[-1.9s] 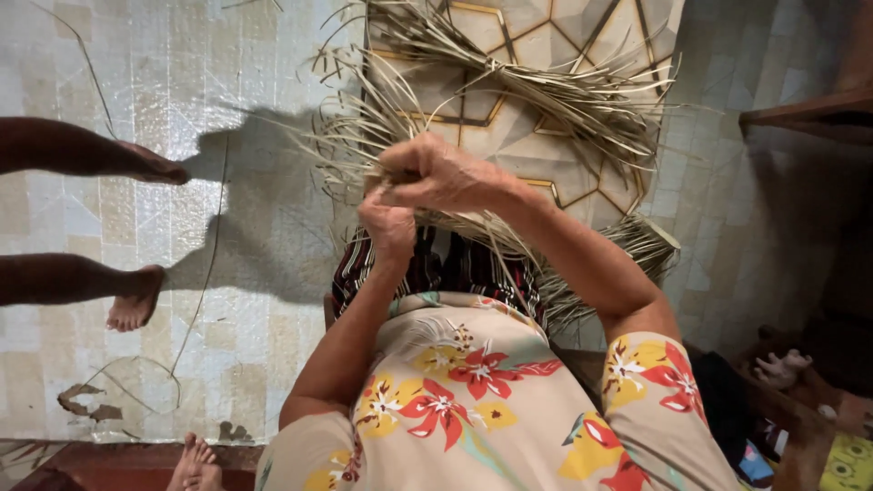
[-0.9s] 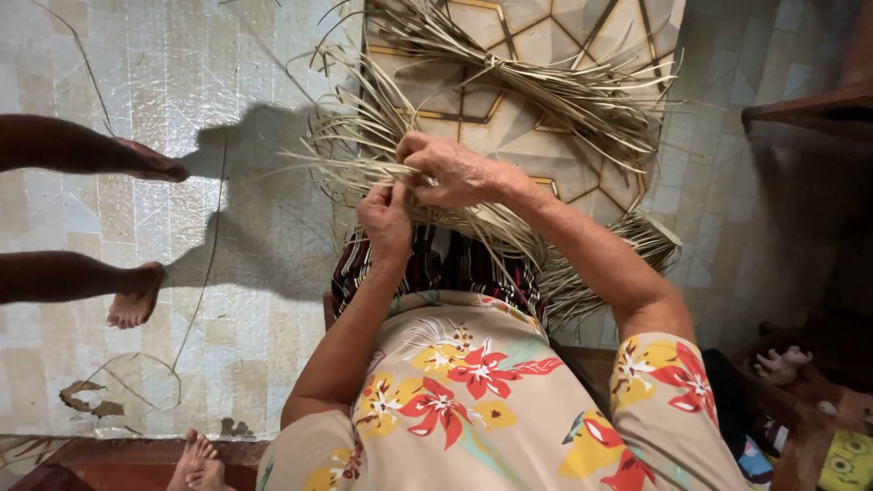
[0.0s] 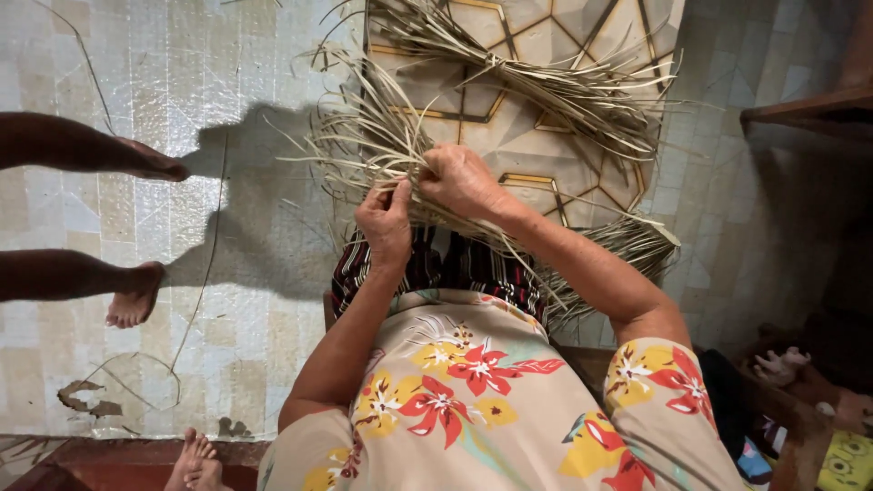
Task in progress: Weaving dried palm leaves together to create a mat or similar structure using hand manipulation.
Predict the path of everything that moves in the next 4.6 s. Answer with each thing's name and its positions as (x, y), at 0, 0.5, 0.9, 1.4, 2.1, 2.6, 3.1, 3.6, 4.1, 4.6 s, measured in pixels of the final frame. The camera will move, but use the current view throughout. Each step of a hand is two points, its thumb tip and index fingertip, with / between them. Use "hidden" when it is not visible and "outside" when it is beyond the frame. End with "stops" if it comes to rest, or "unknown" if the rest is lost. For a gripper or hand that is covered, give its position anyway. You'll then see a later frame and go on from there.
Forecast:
left hand: (409, 177)/(406, 181) (401, 179)/(406, 188) (399, 193)/(398, 191) (400, 177)/(412, 193) (400, 180)/(406, 195) (404, 175)/(407, 179) (407, 183)/(401, 178) (407, 185)/(403, 179) (399, 183)/(397, 180) (399, 184)/(396, 181)
right hand: (421, 191)/(431, 184) (406, 185)/(420, 187) (383, 195)/(387, 193) (387, 168)/(388, 161) (429, 202)/(437, 189) (423, 185)/(436, 175) (422, 191)/(435, 185) (402, 187)/(413, 189) (417, 181)/(421, 179) (402, 180)/(408, 172)

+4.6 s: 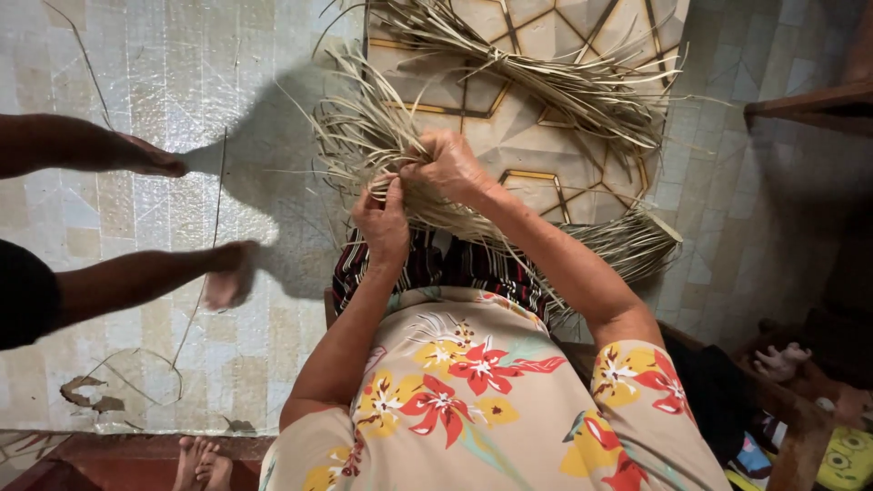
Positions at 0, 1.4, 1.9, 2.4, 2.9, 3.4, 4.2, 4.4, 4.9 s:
partly woven bunch of dried palm leaves: (406, 177) (433, 181) (428, 177) (422, 181) (426, 182) (421, 178) (425, 165) (423, 166) (421, 153)
left hand: (398, 180)/(395, 177) (410, 176)/(409, 181) (409, 170)/(410, 181) (232, 135)/(251, 158) (410, 206)/(397, 203) (402, 196)/(393, 198) (384, 162)/(380, 178) (389, 156)/(381, 171) (389, 142)/(381, 153)
right hand: (401, 175)/(407, 167) (627, 173)/(716, 144) (438, 227)/(432, 188) (440, 221)/(445, 199) (435, 224)/(443, 199) (432, 217)/(446, 211) (452, 213)/(453, 193) (435, 228)/(438, 194) (445, 200)/(436, 195)

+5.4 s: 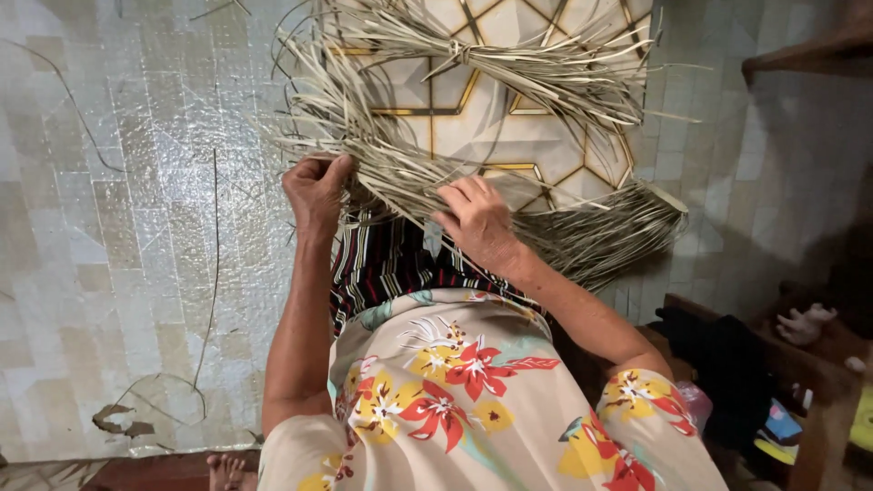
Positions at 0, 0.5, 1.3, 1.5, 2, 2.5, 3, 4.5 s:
partly woven bunch of dried palm leaves: (389, 166) (392, 169) (384, 177) (389, 178) (405, 183) (411, 169) (428, 180) (428, 180)
left hand: (354, 161)/(350, 169) (355, 161)/(352, 172) (327, 162)/(342, 188) (336, 206)/(361, 241) (329, 100)/(341, 77) (380, 184)/(344, 155) (463, 177)/(445, 143) (506, 126)/(481, 61)
right hand: (432, 214)/(435, 195) (442, 198)/(440, 189) (420, 226)/(411, 182) (437, 224)/(428, 205) (465, 241)/(465, 246) (471, 226)/(467, 206) (633, 145)/(636, 136) (667, 117)/(669, 120)

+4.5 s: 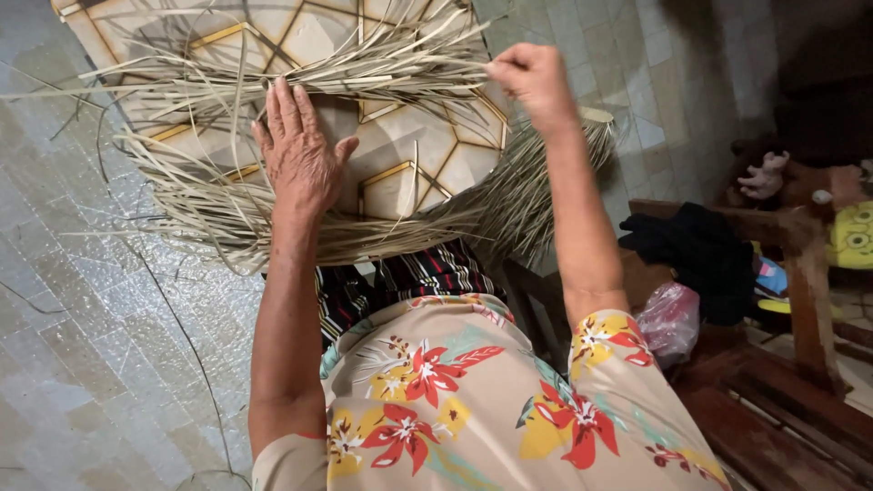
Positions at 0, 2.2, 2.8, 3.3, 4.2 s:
single dried palm leaf strip: (457, 68) (389, 235) (390, 229) (251, 305) hidden
left hand: (354, 138)/(296, 87) (310, 291)/(312, 287) (340, 263)/(334, 273) (145, 339)/(128, 331) (334, 132)/(336, 125)
right hand: (503, 61)/(506, 63) (543, 175)/(537, 154) (440, 202)/(432, 205) (531, 123)/(526, 118) (483, 72)/(479, 72)

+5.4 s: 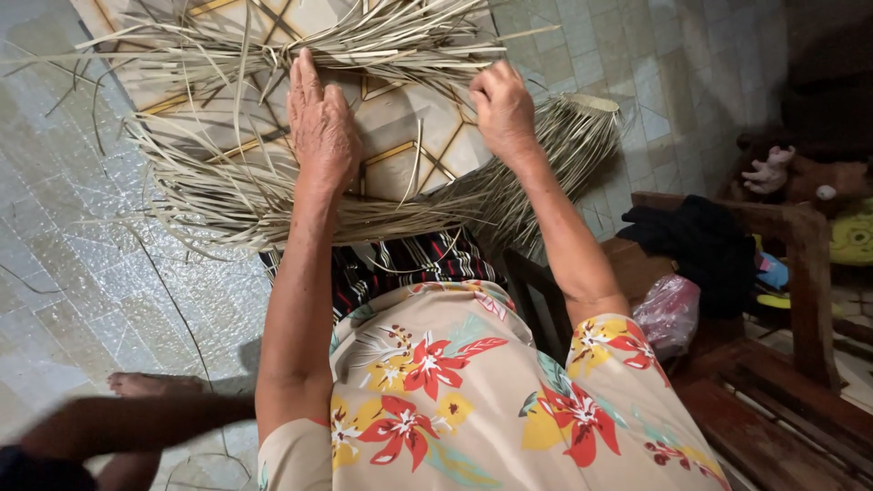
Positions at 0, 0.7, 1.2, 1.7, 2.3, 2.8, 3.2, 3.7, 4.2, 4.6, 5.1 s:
single dried palm leaf strip: hidden hidden hidden (423, 68) (407, 168) (390, 275) (366, 283) (392, 242) (347, 269) (331, 260) (313, 261)
left hand: (335, 112)/(340, 119) (340, 109)/(343, 114) (342, 110)/(345, 114) (342, 109)/(340, 115) (331, 108)/(336, 119) (391, 272)/(388, 267) (353, 275)/(350, 274) (284, 266)/(284, 265) (336, 272)/(335, 270) (278, 268)/(277, 262) (299, 272)/(305, 263)
right hand: (477, 89)/(477, 97) (479, 84)/(478, 91) (480, 86)/(478, 91) (460, 73)/(461, 63) (868, 157)/(860, 151) (391, 266)/(389, 269) (373, 281)/(373, 288) (497, 220)/(500, 222) (354, 261)/(343, 253) (380, 260)/(374, 260) (324, 261)/(319, 258)

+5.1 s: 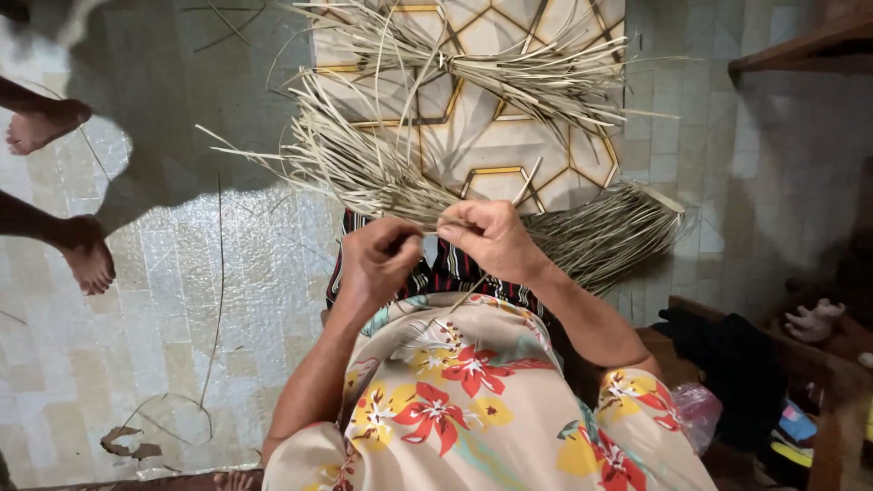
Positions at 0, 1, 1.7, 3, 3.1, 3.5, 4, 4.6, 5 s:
single dried palm leaf strip: (431, 229) (433, 216) (412, 195) (399, 185) (399, 184) (397, 183) (399, 189) stops
left hand: (413, 234)/(420, 229) (415, 235)/(416, 221) (375, 203)/(379, 197) (374, 196)/(372, 195) (369, 192)/(368, 193) (372, 192)/(369, 193) (377, 197)/(373, 200) (381, 199)/(372, 202) (376, 203)/(371, 208)
right hand: (443, 231)/(440, 228) (450, 212)/(451, 213) (452, 198)/(443, 192) (424, 188)/(419, 182) (425, 184)/(419, 178) (422, 185)/(418, 180) (422, 183)/(417, 182) (419, 186)/(413, 184) (417, 185)/(411, 177)

